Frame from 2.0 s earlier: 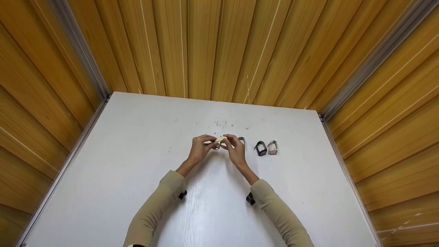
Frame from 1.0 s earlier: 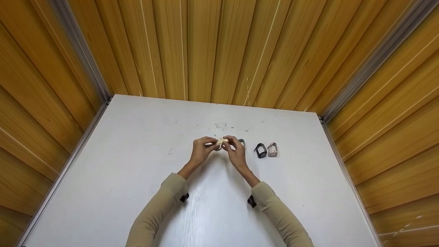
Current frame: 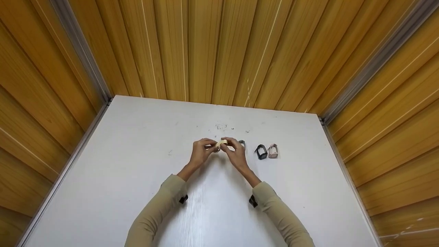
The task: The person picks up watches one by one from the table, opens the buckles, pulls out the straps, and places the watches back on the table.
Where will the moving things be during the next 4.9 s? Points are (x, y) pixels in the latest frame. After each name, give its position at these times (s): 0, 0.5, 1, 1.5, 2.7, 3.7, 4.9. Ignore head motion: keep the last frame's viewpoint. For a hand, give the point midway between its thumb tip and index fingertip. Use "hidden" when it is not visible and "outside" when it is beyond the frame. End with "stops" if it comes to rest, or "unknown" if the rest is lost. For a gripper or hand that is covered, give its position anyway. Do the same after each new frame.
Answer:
right hand: (225, 144) (226, 144) (232, 141) (237, 136) (228, 144) (228, 145) (225, 147)

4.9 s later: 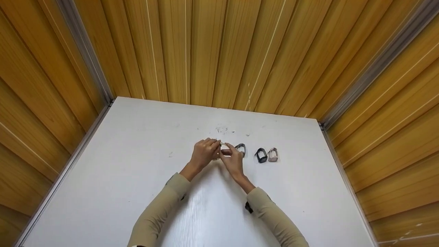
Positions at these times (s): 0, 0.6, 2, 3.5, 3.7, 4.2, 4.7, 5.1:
right hand: (225, 149) (224, 150) (226, 150) (228, 149) (228, 149) (233, 144) (226, 149) (226, 149)

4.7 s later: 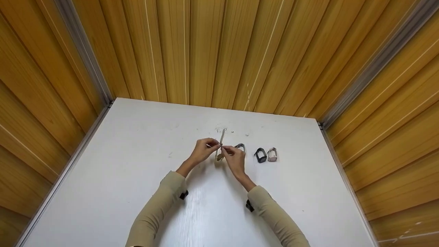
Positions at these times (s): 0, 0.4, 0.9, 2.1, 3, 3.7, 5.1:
right hand: (225, 149) (225, 149) (227, 150) (225, 152) (223, 155) (226, 153) (234, 151)

